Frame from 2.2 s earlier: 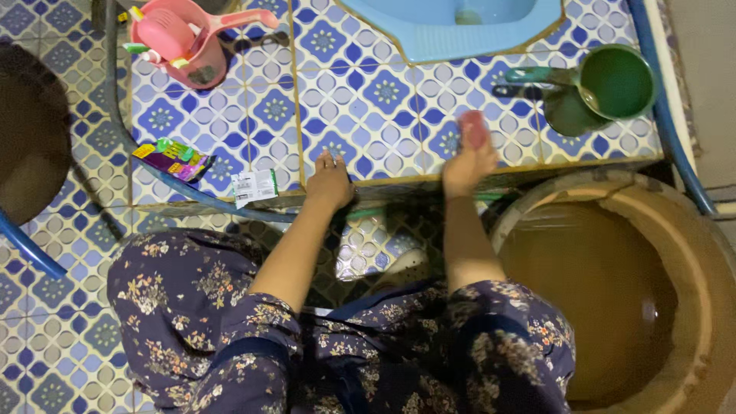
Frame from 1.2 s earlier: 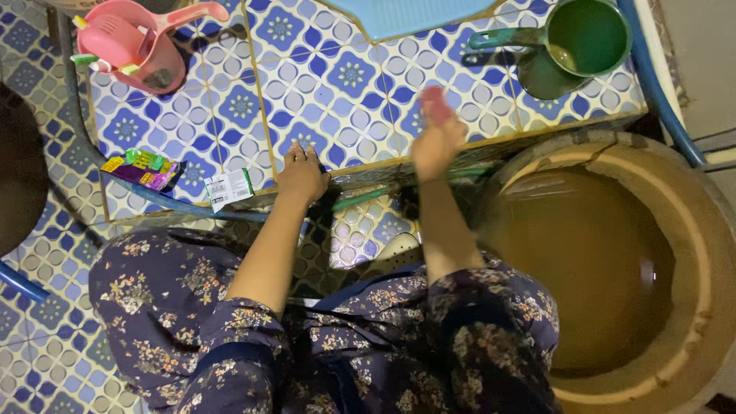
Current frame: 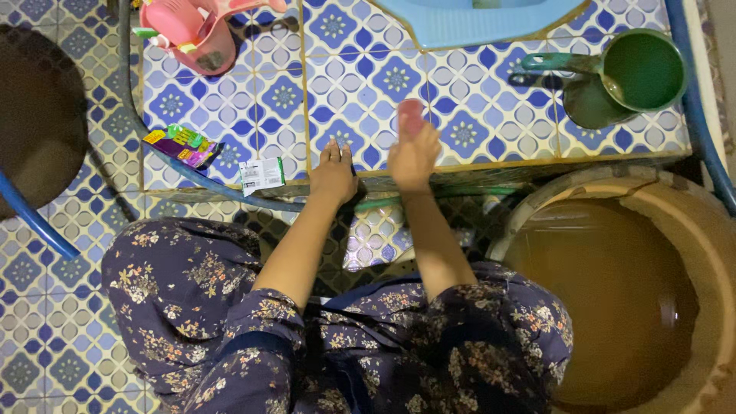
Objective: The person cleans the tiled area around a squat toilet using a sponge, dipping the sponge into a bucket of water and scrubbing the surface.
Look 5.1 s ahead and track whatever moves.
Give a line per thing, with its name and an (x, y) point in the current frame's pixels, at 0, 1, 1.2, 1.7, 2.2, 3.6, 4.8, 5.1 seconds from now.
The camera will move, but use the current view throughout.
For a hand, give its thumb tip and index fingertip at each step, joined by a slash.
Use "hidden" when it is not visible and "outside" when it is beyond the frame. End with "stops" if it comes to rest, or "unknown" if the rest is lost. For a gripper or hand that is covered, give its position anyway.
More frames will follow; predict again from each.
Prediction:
pink scrubbing sponge: (411, 118) (330, 131) (321, 131) (385, 151) (360, 140) (338, 126) (340, 78) (452, 100)
left hand: (353, 181)/(343, 147) (333, 160)/(337, 141) (328, 159)/(325, 134) (379, 178)/(386, 157) (361, 171)/(364, 143) (338, 157)/(343, 131) (343, 101)/(349, 74) (440, 130)/(452, 103)
right hand: (398, 143)/(408, 109) (436, 145)/(441, 130) stops

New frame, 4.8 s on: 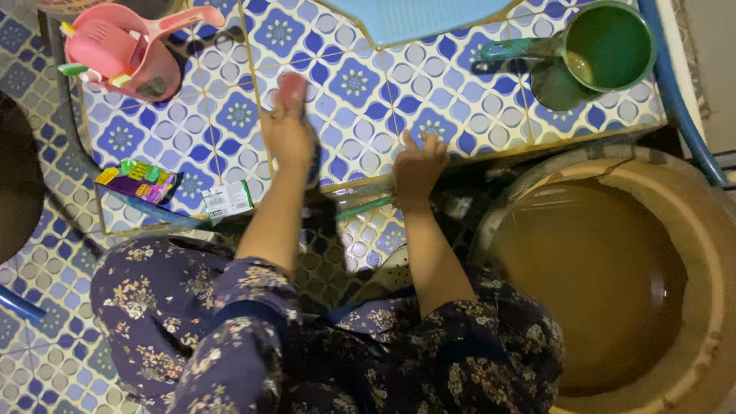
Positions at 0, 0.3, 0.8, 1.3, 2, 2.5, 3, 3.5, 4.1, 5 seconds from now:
pink scrubbing sponge: (291, 93) (410, 100) (277, 62) (381, 116) (339, 156) (434, 135) (391, 140) (375, 139) (428, 95) (331, 106)
left hand: (298, 116)/(299, 88) (403, 133)/(411, 104) (289, 91)/(286, 62) (380, 145)/(386, 119) (319, 193)/(307, 167) (329, 198)/(310, 167) (330, 199)/(313, 167) (332, 196)/(316, 170) (335, 198)/(320, 169) (337, 203)/(325, 171)
right hand: (409, 151)/(406, 132) (405, 148)/(407, 137) (403, 150)/(404, 130) (400, 154)/(403, 131) (353, 172)/(330, 149) (423, 148)/(419, 130) (393, 156)/(379, 140) (376, 162)/(373, 130) (425, 92)/(419, 86) (331, 109)/(316, 103)

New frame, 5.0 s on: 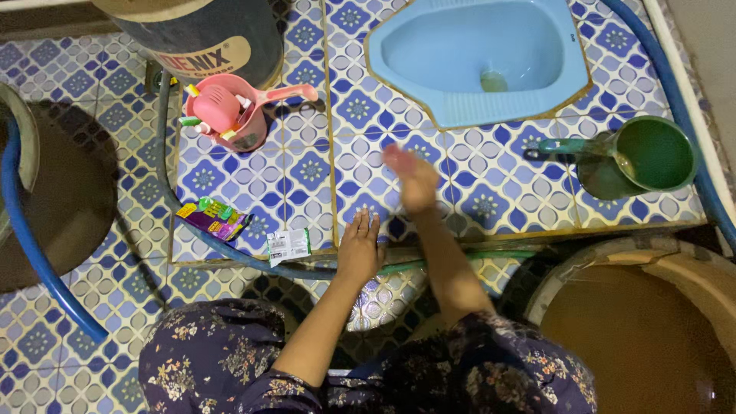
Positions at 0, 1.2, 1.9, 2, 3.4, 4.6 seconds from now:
pink scrubbing sponge: (399, 160) (489, 185) (421, 188) (447, 179) (438, 184) (351, 167)
left hand: (381, 247)/(375, 215) (376, 244)/(365, 211) (389, 250)/(361, 215) (390, 249)/(364, 213) (386, 248)/(367, 209) (356, 188)/(361, 169)
right hand: (398, 162)/(386, 155) (482, 181)/(480, 173) (427, 215)/(410, 187) (452, 202)/(435, 178) (432, 214)/(433, 179) (454, 207)/(466, 185)

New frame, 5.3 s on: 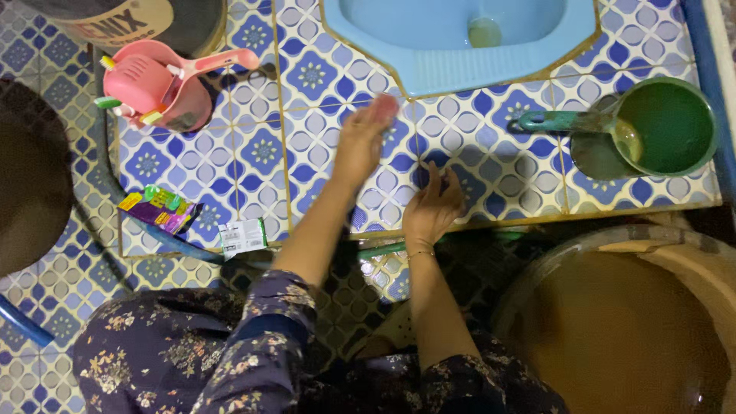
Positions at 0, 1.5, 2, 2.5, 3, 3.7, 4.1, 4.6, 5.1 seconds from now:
pink scrubbing sponge: (381, 113) (358, 192) (293, 193) (336, 212) (331, 179) (353, 160) (330, 159) (407, 141) (332, 112)
left hand: (383, 131)/(392, 118) (347, 216)/(362, 191) (298, 217)/(300, 193) (332, 239)/(343, 218) (331, 209)/(333, 179) (345, 187)/(355, 157) (326, 185)/(338, 158) (394, 166)/(414, 143) (328, 138)/(344, 107)
right hand: (427, 185)/(435, 163) (424, 194)/(427, 170) (425, 194)/(423, 173) (427, 192)/(424, 173) (427, 185)/(424, 172) (419, 191)/(422, 173) (424, 190)/(423, 171) (424, 190)/(425, 169) (426, 189)/(434, 166)

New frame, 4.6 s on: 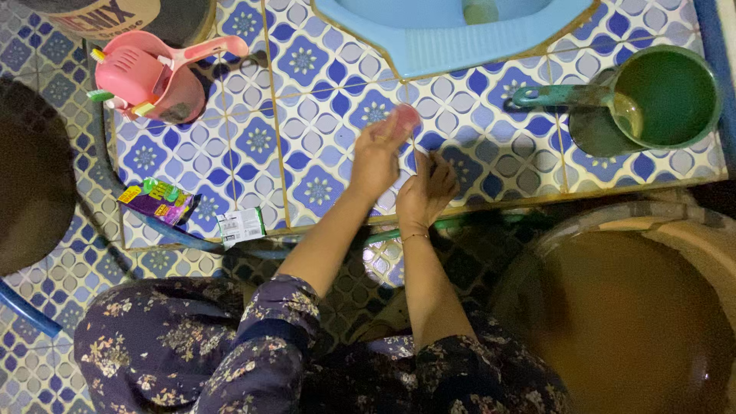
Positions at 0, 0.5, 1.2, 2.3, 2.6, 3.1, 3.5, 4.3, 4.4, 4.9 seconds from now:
pink scrubbing sponge: (400, 123) (324, 98) (416, 122) (328, 174) (360, 159) (436, 142) (391, 155) (336, 163) (358, 154) (484, 116)
left hand: (389, 150)/(408, 125) (322, 125)/(336, 92) (412, 146)/(424, 126) (311, 192)/(298, 172) (326, 191)/(315, 183) (333, 200)/(320, 187) (332, 200)/(320, 198) (333, 198)/(321, 196) (331, 199)/(319, 195) (340, 209)/(316, 185)
right hand: (420, 173)/(420, 150) (422, 171)/(429, 148) (422, 174)/(428, 149) (334, 194)/(320, 164) (366, 186)/(347, 163) (427, 164)/(435, 135) (398, 165)/(378, 152) (350, 185)/(327, 162) (357, 167)/(349, 149) (475, 137)/(482, 102)

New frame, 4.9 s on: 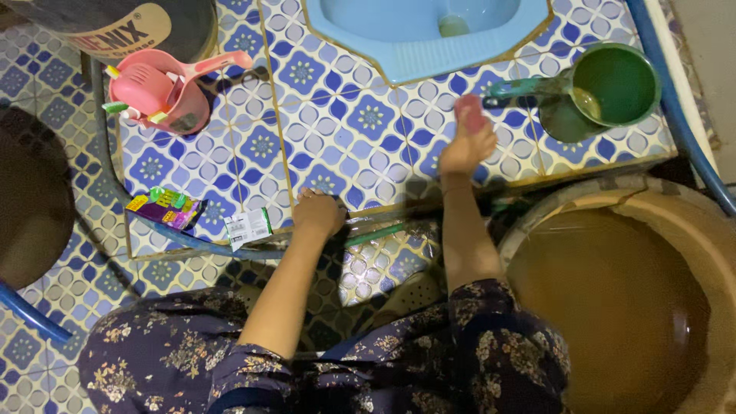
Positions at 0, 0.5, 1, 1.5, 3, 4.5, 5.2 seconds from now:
pink scrubbing sponge: (469, 115) (337, 135) (440, 124) (341, 166) (420, 146) (391, 151) (339, 169)
left hand: (339, 209)/(314, 189) (338, 204)/(321, 199) (339, 214)/(322, 202) (343, 218)/(316, 192) (343, 217)/(312, 193) stops
right hand: (461, 135)/(467, 102) (330, 140)/(327, 135) (437, 120)/(437, 113) (353, 184)/(329, 167) (417, 147)/(413, 139) (391, 158)/(381, 144) (355, 192)/(334, 171)

